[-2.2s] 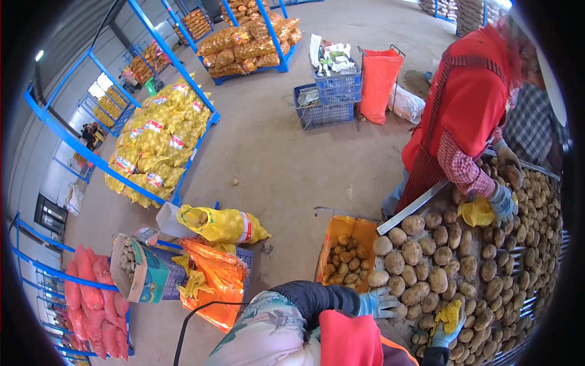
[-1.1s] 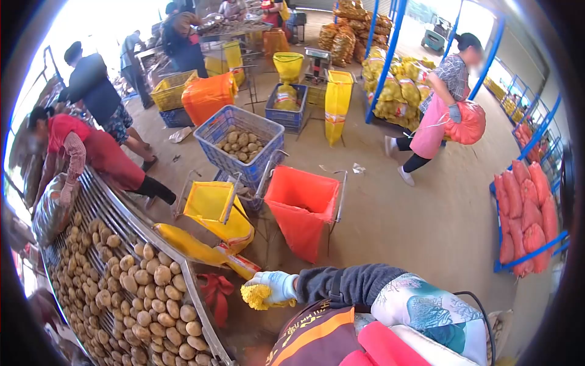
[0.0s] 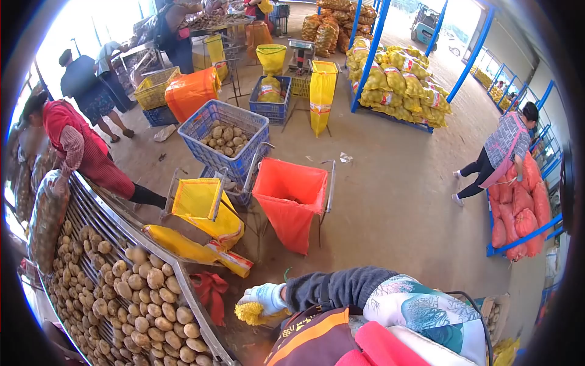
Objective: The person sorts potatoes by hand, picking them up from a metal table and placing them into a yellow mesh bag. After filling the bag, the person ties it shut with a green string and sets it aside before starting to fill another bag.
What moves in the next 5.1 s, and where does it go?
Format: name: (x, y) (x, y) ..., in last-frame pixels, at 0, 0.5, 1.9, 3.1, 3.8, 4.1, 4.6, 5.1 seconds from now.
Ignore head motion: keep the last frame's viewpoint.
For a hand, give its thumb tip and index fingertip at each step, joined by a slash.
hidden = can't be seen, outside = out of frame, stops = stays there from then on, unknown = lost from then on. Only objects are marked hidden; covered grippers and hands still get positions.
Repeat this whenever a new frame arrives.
yellow mesh bag: (250, 313) (265, 306) outside (146, 251) (157, 238) (155, 249) (147, 279) (149, 310)
left hand: (232, 362)/(213, 358) (235, 361)/(215, 360) outside (220, 365)/(215, 365) (225, 364)/(219, 363) (224, 364)/(219, 363) stops
right hand: (264, 317)/(240, 305) (278, 308)/(255, 299) outside (132, 253)/(132, 243) (140, 232)/(140, 220) (143, 246)/(139, 230) (141, 278)/(132, 267) (156, 334)/(147, 334)

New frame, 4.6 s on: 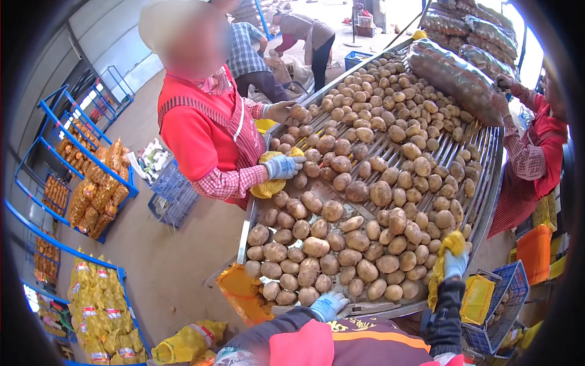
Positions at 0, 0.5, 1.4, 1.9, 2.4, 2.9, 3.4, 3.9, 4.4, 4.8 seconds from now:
yellow mesh bag: (448, 256) (427, 257) (380, 236) (409, 251) (388, 258) (426, 230) (388, 286) (390, 291) (387, 297) (387, 297)
small pale potato: hidden hidden (466, 246) (466, 246) (466, 246) (466, 246) (466, 246) (466, 246) (466, 246) (436, 256)
left hand: (348, 312)/(348, 302) (349, 311)/(347, 303) (349, 311)/(346, 304) (358, 284)/(362, 271) (333, 268)/(336, 259) (370, 296)/(377, 283) (375, 291)/(376, 269) (377, 304)/(396, 291) (388, 304)/(396, 280) (397, 257)/(397, 261)
right hand: (450, 248)/(461, 239) (398, 248)/(399, 234) (387, 244)/(379, 225) (412, 262)/(412, 243) (408, 270)/(403, 255) (431, 236)/(432, 214) (383, 301)/(374, 294) (402, 314)/(403, 293) (441, 245)/(445, 234) (461, 232)/(465, 220)

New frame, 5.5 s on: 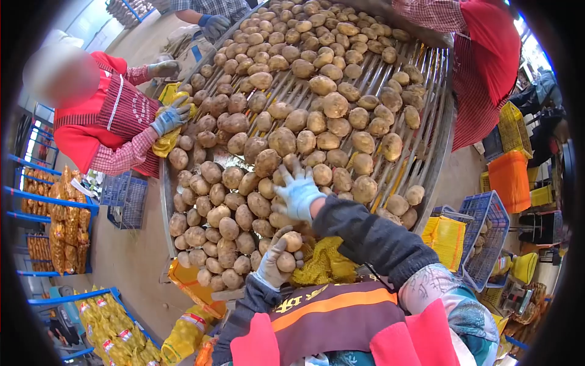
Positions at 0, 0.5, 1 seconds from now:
small round potato: (286, 263) (266, 257) (249, 266)
small pale potato: (292, 242) (268, 238) (249, 246)
left hand: (281, 240)/(291, 229) (253, 236)/(264, 234) (230, 245)/(245, 241)
right hand: (279, 206)/(278, 187) (301, 178)/(296, 157) (274, 159)/(266, 151)

